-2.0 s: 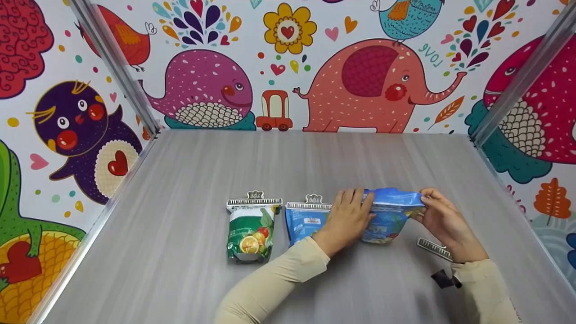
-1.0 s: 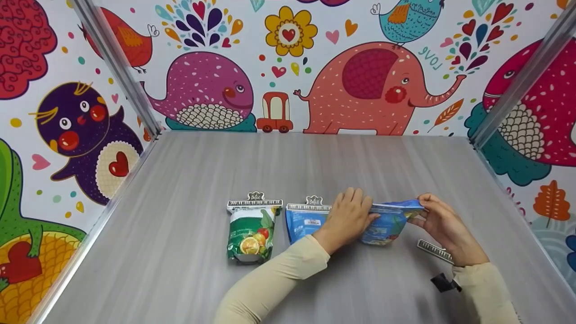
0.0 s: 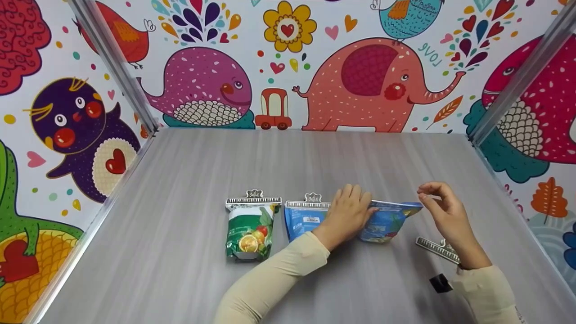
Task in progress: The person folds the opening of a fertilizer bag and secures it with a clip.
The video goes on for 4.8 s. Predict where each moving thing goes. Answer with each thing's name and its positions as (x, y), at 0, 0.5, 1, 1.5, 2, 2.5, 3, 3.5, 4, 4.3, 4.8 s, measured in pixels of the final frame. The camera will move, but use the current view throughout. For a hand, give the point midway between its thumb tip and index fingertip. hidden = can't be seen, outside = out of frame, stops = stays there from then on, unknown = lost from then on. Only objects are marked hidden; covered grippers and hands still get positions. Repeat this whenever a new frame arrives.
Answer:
left hand: (370, 210) (370, 209) (370, 208) (370, 208) (367, 208) (362, 207) (352, 208) stops
right hand: (420, 195) (402, 200) (390, 207) (387, 210) (387, 210) (388, 210) (388, 210) (388, 210) (392, 210) (408, 209) (423, 213)

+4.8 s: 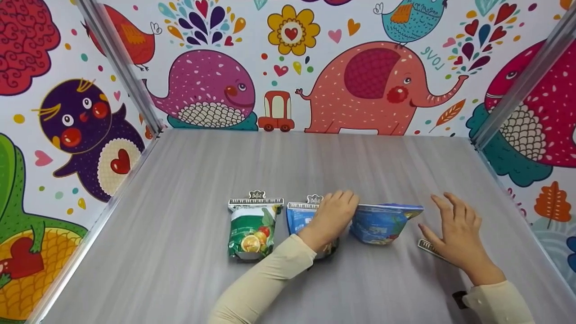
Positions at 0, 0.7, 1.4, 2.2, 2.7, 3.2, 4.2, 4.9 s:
piano-key patterned clip: (436, 250) (436, 250) (436, 250) (444, 252) (450, 256) (454, 259) (447, 226) (441, 198)
right hand: (425, 216) (431, 229) (430, 236) (427, 241) (429, 245) (430, 251) (432, 229) (436, 208)

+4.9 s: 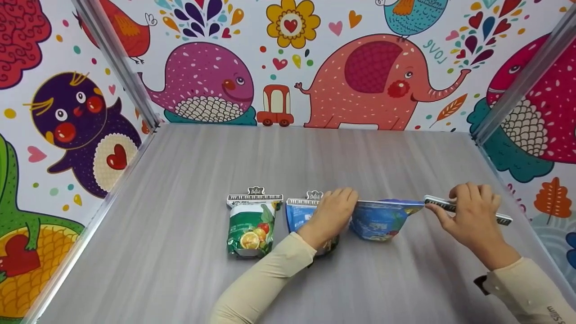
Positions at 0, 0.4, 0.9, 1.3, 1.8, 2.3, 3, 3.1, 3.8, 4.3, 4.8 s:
piano-key patterned clip: (467, 210) (468, 205) (464, 204) (453, 205) (444, 209) (435, 207) (431, 204) (430, 204) (417, 201) (415, 200) (411, 204)
right hand: (437, 205) (441, 201) (438, 204) (433, 202) (421, 205) (413, 200) (409, 200) (409, 199) (398, 193) (395, 190) (393, 194)

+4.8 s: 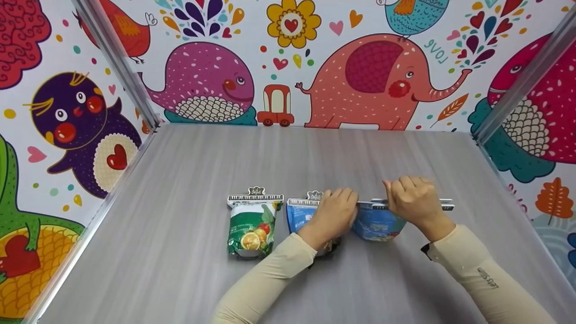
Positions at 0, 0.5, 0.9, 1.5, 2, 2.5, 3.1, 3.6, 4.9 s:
piano-key patterned clip: (412, 204) (402, 204) (395, 203) (387, 203) stops
right hand: (394, 194) (385, 193) (378, 192) (370, 192) (371, 192) (370, 193) (388, 190) (411, 191) (412, 205)

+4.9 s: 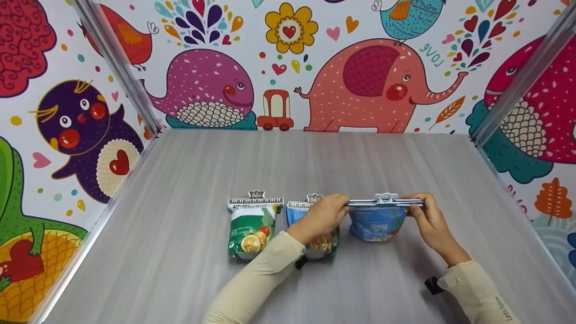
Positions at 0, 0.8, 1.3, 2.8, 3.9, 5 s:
blue fertilizer bag: (378, 222) (379, 222) (380, 223) (382, 235) stops

